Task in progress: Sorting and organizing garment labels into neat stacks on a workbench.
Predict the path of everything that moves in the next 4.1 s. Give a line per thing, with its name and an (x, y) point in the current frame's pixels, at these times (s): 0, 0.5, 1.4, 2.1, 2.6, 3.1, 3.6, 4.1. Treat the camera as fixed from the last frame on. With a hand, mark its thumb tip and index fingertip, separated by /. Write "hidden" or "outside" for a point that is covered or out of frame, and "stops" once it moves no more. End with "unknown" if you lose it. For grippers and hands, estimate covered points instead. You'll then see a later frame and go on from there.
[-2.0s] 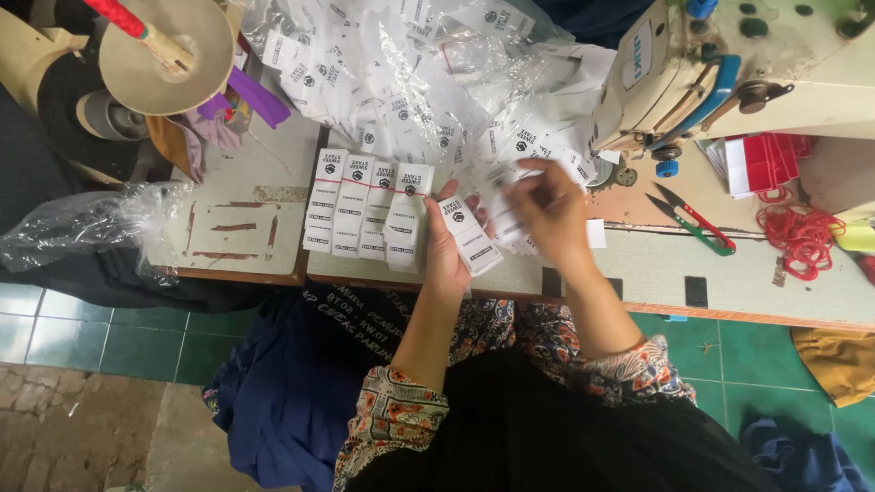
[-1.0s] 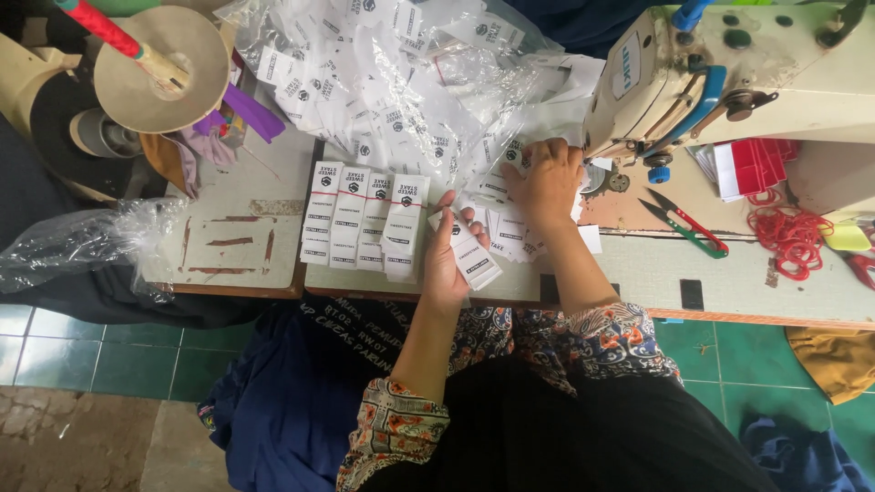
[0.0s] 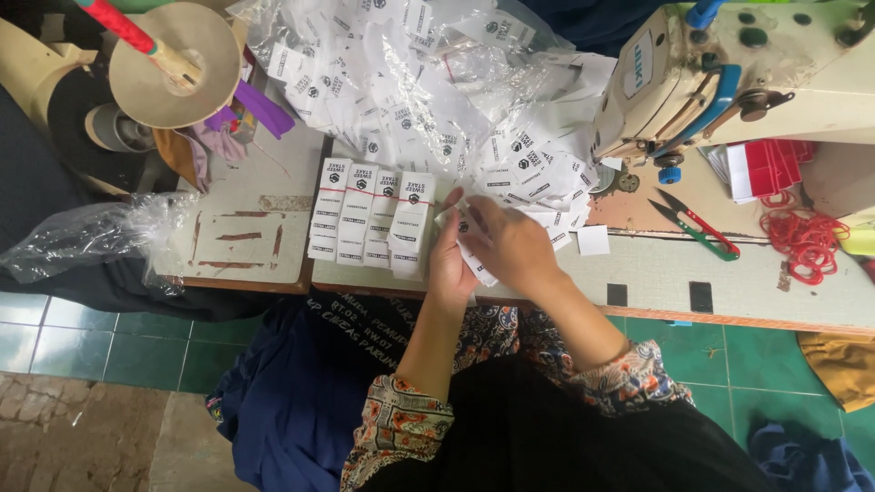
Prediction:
white printed garment label: hidden (528, 162) (484, 199) hidden hidden hidden hidden hidden
white printed garment label: hidden hidden hidden hidden (527, 150) (497, 218) hidden hidden
left hand: (448, 210)/(454, 192) (449, 209)/(455, 189) (429, 203)/(457, 183) (455, 206)/(453, 188) (458, 208)/(460, 191) (436, 203)/(461, 183) (463, 208)/(465, 189) (456, 207)/(470, 204)
right hand: (471, 238)/(471, 204) (523, 177)/(536, 178) (489, 213)/(497, 179) (526, 176)/(531, 168) (528, 155)/(537, 128) (513, 214)/(510, 199) (493, 202)/(487, 173) (526, 164)/(535, 133)

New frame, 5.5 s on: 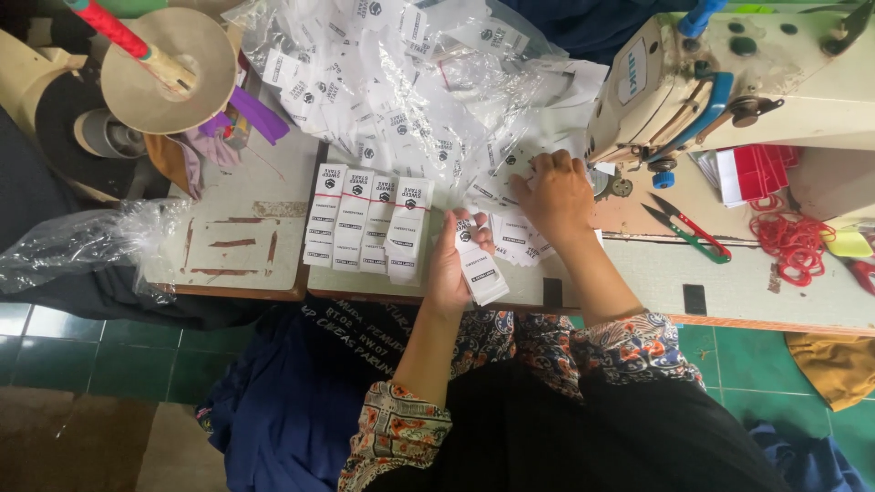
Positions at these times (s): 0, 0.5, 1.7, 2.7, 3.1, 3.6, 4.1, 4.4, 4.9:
white printed garment label: hidden hidden hidden hidden hidden (537, 163) (473, 232) hidden hidden
left hand: (448, 214)/(466, 216) (446, 212)/(465, 201) (444, 211)/(467, 207) (431, 209)/(470, 202) (450, 212)/(464, 213) (449, 213)/(464, 212) (421, 208)/(459, 200) (462, 202)/(490, 193) (426, 214)/(446, 196)
right hand: (516, 179)/(538, 169) (515, 179)/(530, 158) (524, 175)/(541, 163) (472, 250)/(483, 219) (539, 189)/(553, 181) (537, 172)/(539, 149) (478, 227)/(465, 183) (464, 215)/(455, 181) (505, 189)/(529, 178)

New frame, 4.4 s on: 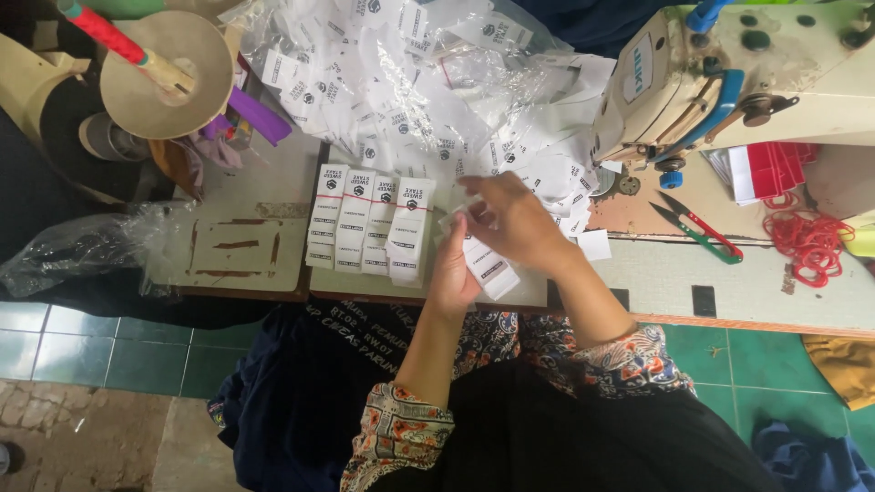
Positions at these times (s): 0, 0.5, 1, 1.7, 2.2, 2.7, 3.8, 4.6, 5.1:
stack of white garment labels: (485, 262) (476, 251) (472, 256) (475, 259) (478, 251) (480, 257) (470, 246) stops
white printed garment label: hidden hidden hidden hidden hidden hidden hidden (525, 182) (495, 234)
left hand: (463, 205)/(492, 195) (428, 216)/(448, 197) (425, 217)/(456, 208) (453, 212)/(454, 198) (455, 215)/(458, 197) (451, 216)/(469, 219) (440, 217)/(474, 205) (427, 215)/(472, 212) (432, 208)/(476, 206)
right hand: (465, 218)/(456, 184) (508, 189)/(533, 178) (522, 174)/(531, 172) (477, 259)/(479, 249) (499, 237)/(498, 230) (507, 200)/(521, 184) (484, 248)/(480, 245) (527, 186)/(532, 177) (492, 227)/(497, 209)

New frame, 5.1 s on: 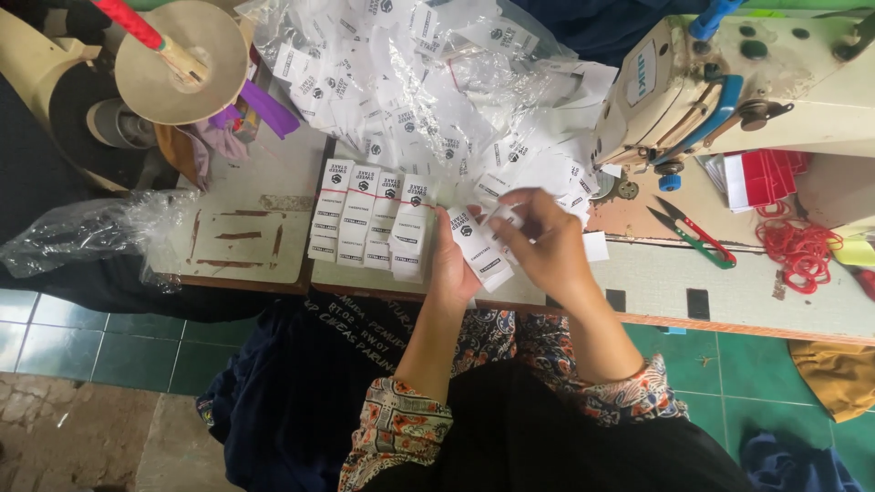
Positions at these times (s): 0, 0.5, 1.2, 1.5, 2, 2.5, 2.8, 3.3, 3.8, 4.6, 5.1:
white printed garment label: (500, 230) (474, 243) hidden hidden hidden hidden hidden hidden hidden hidden hidden
small bunch of white garment labels: hidden hidden hidden hidden hidden hidden (529, 163) (503, 206) (504, 207) (505, 219) (508, 216)
left hand: (437, 205)/(480, 205) (428, 196)/(484, 189) (463, 212)/(475, 210) (462, 211)/(474, 212) (461, 213)/(474, 213) (461, 213)/(474, 212) (464, 212)/(475, 209) (484, 217)/(483, 212) (488, 215)/(487, 216) stops
right hand: (497, 222)/(503, 205) (469, 222)/(474, 215) (528, 187)/(532, 187) (509, 164)/(536, 155) (505, 180)/(534, 145) (493, 189)/(516, 158) (528, 175)/(549, 130) (509, 210)/(496, 169) (503, 218)/(501, 211) (507, 222)/(497, 200) (508, 214)/(502, 207)

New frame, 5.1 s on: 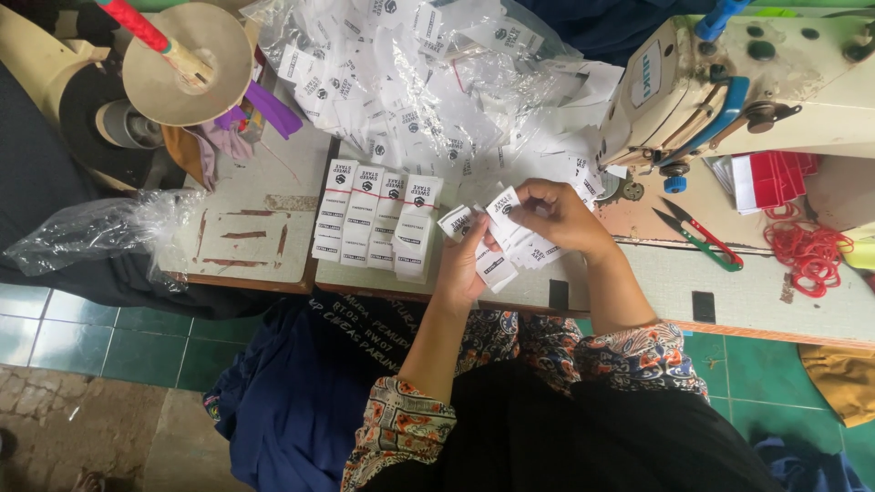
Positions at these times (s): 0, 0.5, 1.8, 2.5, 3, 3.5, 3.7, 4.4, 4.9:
small bunch of white garment labels: (510, 219) (530, 180) (494, 217) hidden hidden hidden hidden hidden hidden
small bunch of white garment labels: hidden hidden hidden hidden hidden (504, 204) (502, 206) (498, 213) (480, 224)
left hand: (491, 221)/(487, 224) (459, 214)/(476, 213) (441, 206)/(483, 199) (461, 210)/(482, 198) (461, 212)/(477, 204) (460, 212)/(475, 204) (460, 213)/(476, 207) (448, 214)/(486, 207) (476, 210)/(491, 201)
right hand: (509, 216)/(504, 209) (535, 174)/(531, 167) (504, 211)/(509, 209) (500, 267)/(494, 259) (527, 210)/(516, 204) (521, 188)/(514, 186) (523, 193)/(516, 192) (501, 219)/(501, 184) (493, 224)/(490, 206)

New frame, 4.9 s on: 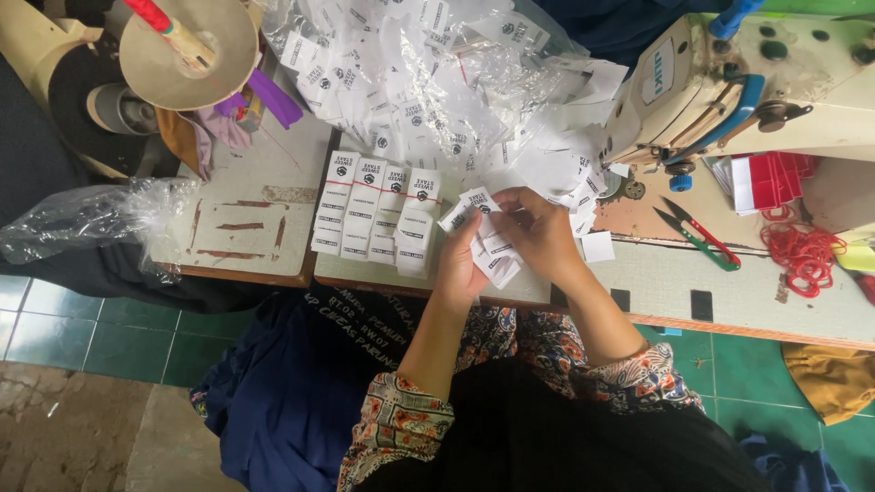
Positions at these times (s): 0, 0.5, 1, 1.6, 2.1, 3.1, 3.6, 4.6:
stack of white garment labels: (488, 251) (488, 252) (487, 249) (467, 229) (472, 233) (480, 212) (475, 207) (475, 203)
small bunch of white garment labels: (484, 219) (530, 200) (485, 220) hidden hidden hidden hidden hidden
left hand: (481, 205)/(495, 196) (483, 210)/(487, 204) (483, 206)/(494, 208) (453, 204)/(484, 192) (460, 203)/(479, 199) (448, 160)/(463, 148) (453, 158)/(468, 148) (449, 169)/(447, 154)
right hand: (497, 219)/(494, 201) (542, 189)/(540, 189) (501, 213)/(501, 208) (483, 212)/(477, 203) (488, 236)/(494, 220) (470, 259)/(500, 199) (545, 186)/(549, 166) (489, 214)/(492, 194)

